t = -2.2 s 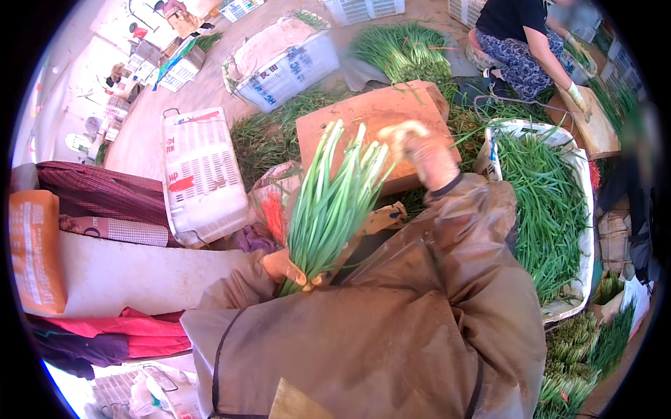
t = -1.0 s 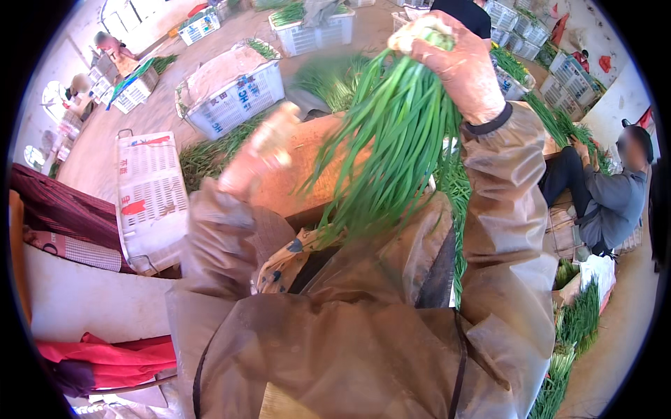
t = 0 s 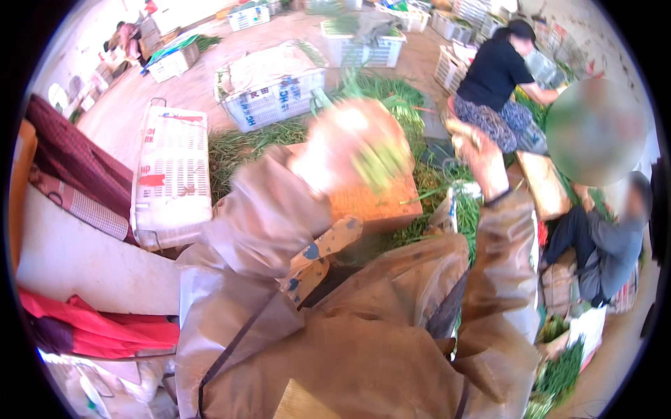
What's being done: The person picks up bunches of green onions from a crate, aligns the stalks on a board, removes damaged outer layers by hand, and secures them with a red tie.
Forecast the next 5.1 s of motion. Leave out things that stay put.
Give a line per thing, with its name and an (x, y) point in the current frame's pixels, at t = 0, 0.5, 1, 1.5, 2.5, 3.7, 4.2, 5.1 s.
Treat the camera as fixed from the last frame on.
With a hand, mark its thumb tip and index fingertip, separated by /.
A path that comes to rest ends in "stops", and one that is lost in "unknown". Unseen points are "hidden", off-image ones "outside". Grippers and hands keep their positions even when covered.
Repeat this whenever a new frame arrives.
bunch of green onions: (369, 141) (374, 208) (369, 202) (386, 214) (413, 212) (350, 196) stops
bunch of green onions: hidden hidden hidden hidden hidden hidden (459, 309) (498, 283)
red tie: hidden hidden hidden hidden (318, 188) hidden hidden (372, 161)
left hand: (396, 151)/(398, 152) (414, 247)/(413, 239) (302, 184)/(289, 159) (238, 222)/(237, 222) (384, 172)/(388, 167) (335, 202)/(340, 190) (355, 236)/(360, 226) (351, 242)/(357, 232)
right hand: (459, 141)/(453, 128) (442, 187)/(436, 165) (349, 219)/(352, 199) (371, 214)/(370, 219) (400, 200)/(402, 199) (475, 305)/(478, 304) (443, 340)/(463, 333) (513, 315)/(521, 306)

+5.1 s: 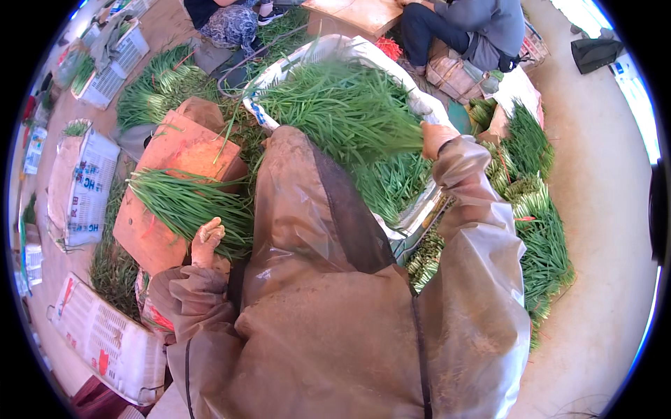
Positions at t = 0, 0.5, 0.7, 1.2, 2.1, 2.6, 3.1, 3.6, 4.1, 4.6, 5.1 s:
bunch of green onions: (380, 131) (487, 81) (453, 32) (274, 204) (203, 154) (189, 125) (203, 124) (190, 196) (146, 256) (160, 245) (179, 205)
left hand: (219, 234)/(216, 220) (214, 221)/(210, 206) (230, 184)/(208, 139) (274, 207)/(287, 146) (204, 134)/(214, 121) (223, 159)/(217, 145) (226, 175)/(227, 162) (214, 234)/(223, 218) (184, 287)/(186, 258) (202, 274)/(200, 245) (203, 237)/(174, 224)
right hand: (424, 146)/(426, 132) (527, 60)/(526, 45) (529, 54)/(519, 35) (254, 114)/(246, 113) (238, 126)/(219, 105) (187, 109)/(192, 123) (185, 97)/(176, 109) (188, 98)/(189, 95) (213, 112)/(210, 95) (211, 50)/(209, 55) (136, 154)/(130, 140)

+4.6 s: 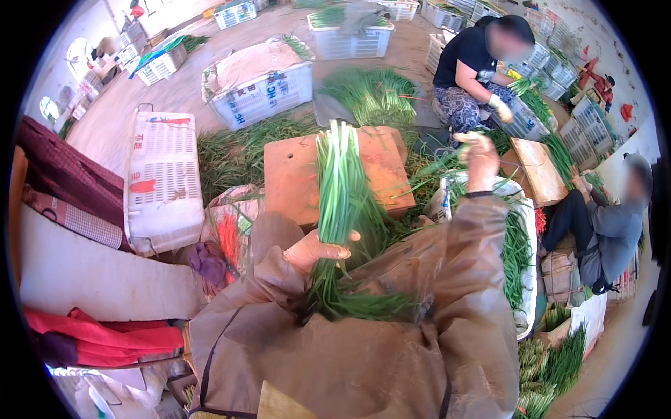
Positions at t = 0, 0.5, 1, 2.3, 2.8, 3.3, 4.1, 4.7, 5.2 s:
bunch of green onions: (338, 204) (371, 199) (428, 158) (329, 169) (383, 191) (356, 184) (365, 192) stops
left hand: (349, 253)/(358, 235) (353, 230)/(344, 201) (348, 148)/(335, 107) (312, 125)/(322, 128) (354, 167)/(352, 158) (341, 200)/(350, 194) (322, 192)/(314, 173) (340, 220)/(343, 210) (344, 233)/(346, 225)
right hand: (476, 141)/(469, 139) (396, 145)/(392, 130) (438, 90)/(432, 85) (320, 210)/(343, 137) (377, 198)/(380, 188) (355, 178)/(365, 165) (369, 192)/(374, 177) (434, 332)/(447, 329) (449, 330)/(455, 326)

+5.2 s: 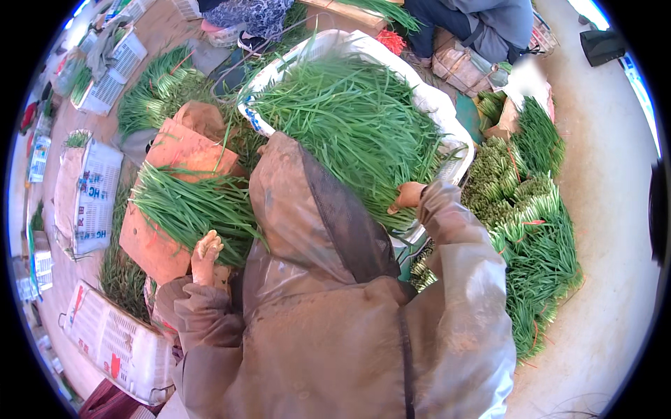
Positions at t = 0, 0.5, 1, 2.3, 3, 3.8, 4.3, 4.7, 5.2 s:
bunch of green onions: (386, 183) (384, 177) (382, 171) (244, 224) (179, 272) (149, 227) (155, 253) (159, 246) (186, 252)
left hand: (214, 244)/(212, 233) (224, 241)/(223, 230) (231, 242)/(228, 230) (214, 246)/(253, 70) (152, 277)/(156, 233) (134, 252)/(134, 220) (160, 251)/(161, 236) (196, 284)/(180, 257) (213, 300)/(182, 274)
right hand: (389, 214)/(393, 201) (383, 219)/(386, 209) (381, 218)/(391, 205) (357, 130)/(290, 97) (199, 215)/(195, 192) (134, 254)/(140, 228) (186, 257)/(174, 244) (140, 204)/(137, 188) (173, 138)/(166, 143)

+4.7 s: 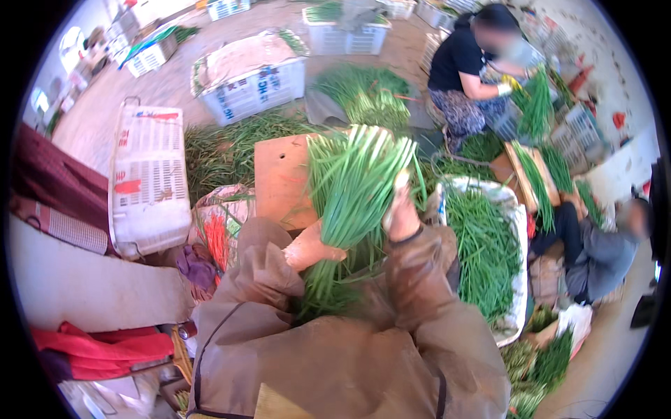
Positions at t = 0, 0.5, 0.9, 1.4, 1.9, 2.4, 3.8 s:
bunch of green onions: (351, 204) (349, 227) (340, 229) (325, 220) (338, 234) (333, 238) (346, 239)
left hand: (345, 256)/(351, 227) (328, 275)/(323, 233) (331, 274)/(327, 236) (316, 272)/(309, 233) (325, 288)/(325, 249) (323, 285)/(314, 246) (317, 280)/(307, 232)
right hand: (398, 177)/(386, 159) (455, 181)/(443, 174) (393, 207)/(389, 210) (456, 171)/(452, 171) (375, 195)/(370, 187) (382, 209)/(388, 206) (424, 190)/(424, 180)

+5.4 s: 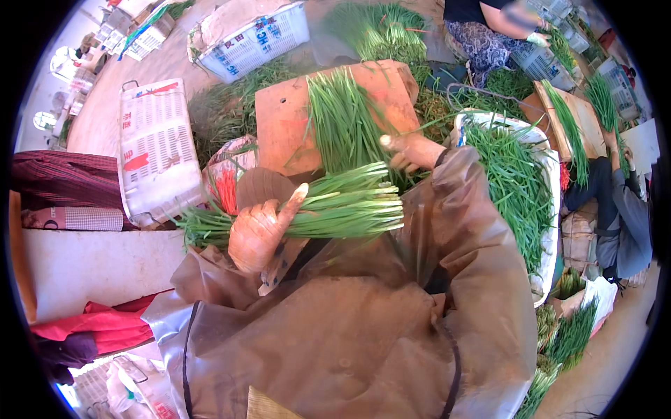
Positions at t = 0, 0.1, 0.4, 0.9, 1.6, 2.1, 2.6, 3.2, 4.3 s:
bunch of green onions: (320, 209) (318, 211) (303, 186) (316, 168) (318, 178) (312, 173) (312, 183) (303, 178) hidden
left hand: (277, 222)/(302, 190) (275, 224)/(299, 188) (282, 225)/(263, 174) (300, 224)/(278, 173) (303, 234)/(291, 187) (316, 232)/(324, 208) (313, 230)/(327, 202) (277, 212)/(315, 206) unknown
right hand: (382, 141)/(388, 157) (381, 153)/(384, 148) (407, 136)/(407, 122) (318, 203)/(323, 197) (378, 116)/(372, 112) (354, 149)/(350, 137) (328, 137)/(336, 136) (339, 228)/(342, 225) (371, 146)/(374, 122)

